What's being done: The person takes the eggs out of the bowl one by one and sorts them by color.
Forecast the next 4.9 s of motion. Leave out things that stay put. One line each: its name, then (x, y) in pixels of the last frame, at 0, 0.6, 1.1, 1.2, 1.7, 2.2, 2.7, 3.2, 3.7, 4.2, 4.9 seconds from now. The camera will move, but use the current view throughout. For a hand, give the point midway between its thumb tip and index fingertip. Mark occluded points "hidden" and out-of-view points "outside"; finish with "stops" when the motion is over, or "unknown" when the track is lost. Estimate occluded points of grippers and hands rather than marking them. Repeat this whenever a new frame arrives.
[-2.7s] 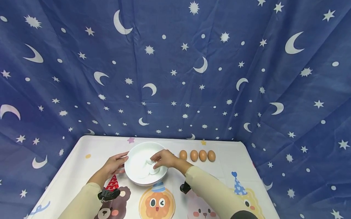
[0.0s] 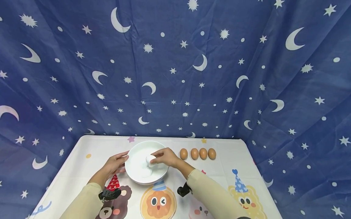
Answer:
white egg: (150, 159) (172, 155) (182, 162) (183, 163) (185, 166) stops
right hand: (150, 159) (171, 154) (182, 159) (183, 161) (185, 163) (185, 163) (186, 163) (186, 162) (187, 160) (172, 150) (149, 155)

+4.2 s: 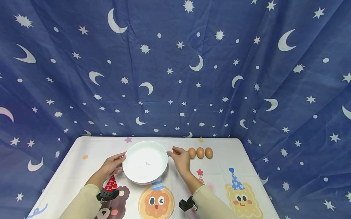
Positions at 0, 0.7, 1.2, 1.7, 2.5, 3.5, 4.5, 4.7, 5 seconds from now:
white egg: hidden (148, 163) (148, 163) (148, 163) (147, 161) (182, 155) (192, 164) stops
right hand: (169, 150) (147, 155) (147, 156) (147, 155) (147, 156) (183, 153) (191, 162) stops

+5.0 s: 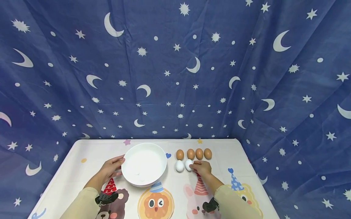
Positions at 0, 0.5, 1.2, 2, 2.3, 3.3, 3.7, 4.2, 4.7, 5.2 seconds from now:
right hand: (191, 164) (190, 164) (187, 155) (153, 155) (144, 159) (135, 167) stops

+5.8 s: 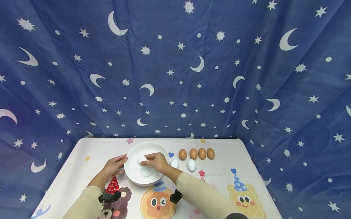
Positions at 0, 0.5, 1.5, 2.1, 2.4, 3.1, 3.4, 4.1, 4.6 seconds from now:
white egg: (142, 161) (159, 157) (195, 161) (204, 166) (204, 166) (202, 166) stops
right hand: (142, 160) (159, 154) (194, 159) (203, 163) (202, 164) (203, 163) (203, 164) (198, 152) (163, 153)

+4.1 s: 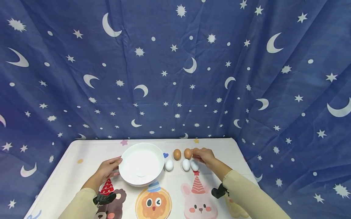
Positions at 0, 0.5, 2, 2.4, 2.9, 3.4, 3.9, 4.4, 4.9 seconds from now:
white egg: (141, 173) (141, 173) (141, 171) (141, 171) (139, 165) (139, 162) (139, 162) (143, 161) (153, 160)
right hand: (192, 152) (158, 153) (140, 171) (139, 171) (138, 165) (138, 162) (139, 162) (142, 160) (152, 159)

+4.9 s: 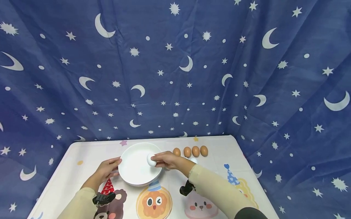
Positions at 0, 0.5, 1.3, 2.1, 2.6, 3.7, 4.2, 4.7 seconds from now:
white egg: (151, 160) (165, 156) (182, 155) (201, 158) (206, 161) stops
right hand: (151, 158) (164, 155) (182, 153) (201, 156) (206, 159) (204, 161) stops

